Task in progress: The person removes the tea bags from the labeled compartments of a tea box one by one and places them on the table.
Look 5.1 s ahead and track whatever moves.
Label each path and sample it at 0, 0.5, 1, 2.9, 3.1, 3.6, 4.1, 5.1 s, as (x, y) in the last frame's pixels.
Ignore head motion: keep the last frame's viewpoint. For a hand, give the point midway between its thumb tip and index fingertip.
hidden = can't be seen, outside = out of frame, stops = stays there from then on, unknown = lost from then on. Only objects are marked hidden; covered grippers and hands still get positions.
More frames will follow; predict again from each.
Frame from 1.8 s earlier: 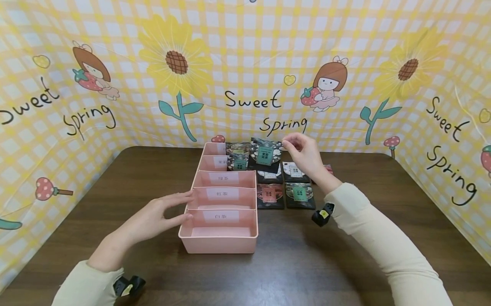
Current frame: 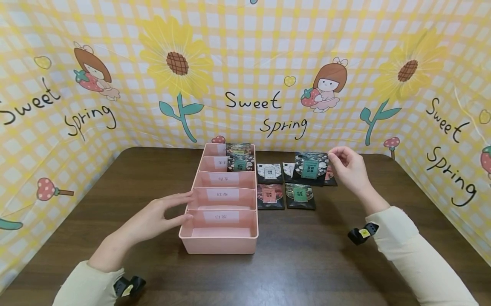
teal-label tea bag: (310, 167) (323, 173) (331, 178) (328, 195) stops
right hand: (319, 155) (331, 159) (337, 163) (326, 180) (327, 180) (329, 181) (326, 173) (286, 159)

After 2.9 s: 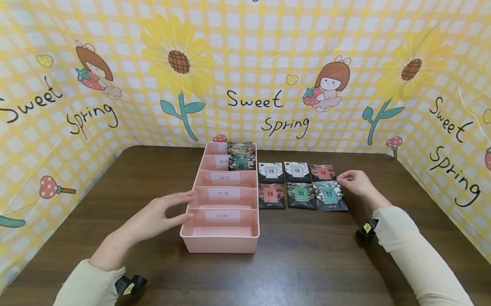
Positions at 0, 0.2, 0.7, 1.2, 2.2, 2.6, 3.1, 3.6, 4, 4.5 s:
right hand: (328, 180) (328, 180) (331, 181) (328, 173) (287, 158) (270, 153) (254, 150) (247, 153) (245, 154) (242, 156)

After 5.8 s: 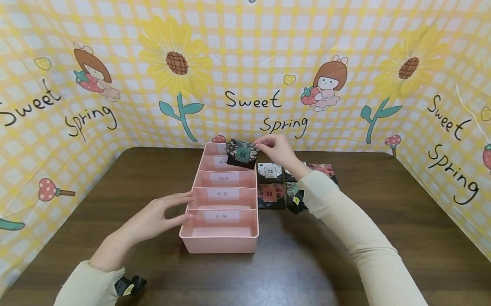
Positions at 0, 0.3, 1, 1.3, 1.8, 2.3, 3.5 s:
teal-label tea bag: (242, 154) (245, 150) (251, 152) (255, 154) (260, 158) (268, 161) (274, 178)
right hand: (247, 145) (251, 142) (258, 143) (261, 145) (266, 149) (275, 153) (283, 170)

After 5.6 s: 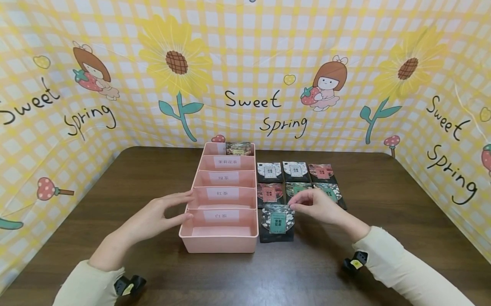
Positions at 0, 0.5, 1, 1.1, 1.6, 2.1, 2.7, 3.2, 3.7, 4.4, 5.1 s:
right hand: (281, 206) (277, 208) (276, 209) (276, 210) (275, 210) (276, 207) (267, 180) (256, 158) (251, 149) (244, 146) (241, 146)

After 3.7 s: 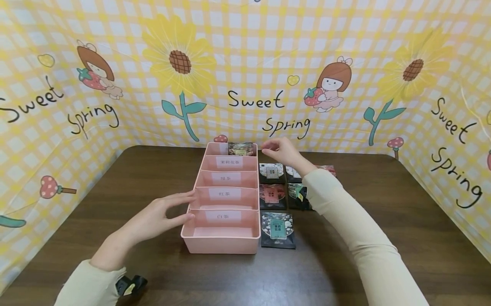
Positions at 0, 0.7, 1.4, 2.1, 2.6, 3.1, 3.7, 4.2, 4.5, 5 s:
yellow-label tea bag: (241, 150) (241, 150) (241, 150) (240, 150) (240, 150) (240, 150) (241, 145) (244, 139) (247, 139) (255, 144)
right hand: (254, 150) (246, 147) (244, 147) (243, 146) (243, 149) (243, 145) (246, 137) (252, 129) (254, 128) (262, 131)

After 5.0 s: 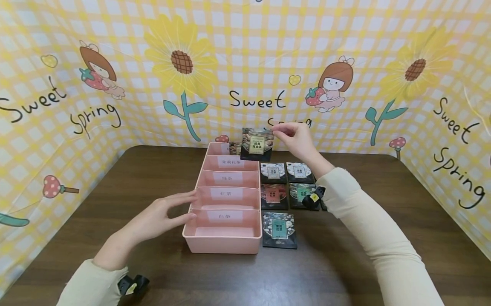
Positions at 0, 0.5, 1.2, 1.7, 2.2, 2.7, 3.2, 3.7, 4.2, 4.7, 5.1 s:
yellow-label tea bag: (257, 144) (264, 150) (276, 159) (285, 171) (293, 179) (303, 189) (314, 199) (313, 211) (314, 223) (313, 227) (313, 228)
right hand: (264, 131) (271, 136) (285, 146) (295, 158) (303, 166) (312, 176) (323, 187) (321, 197) (318, 204) (315, 209) (312, 212)

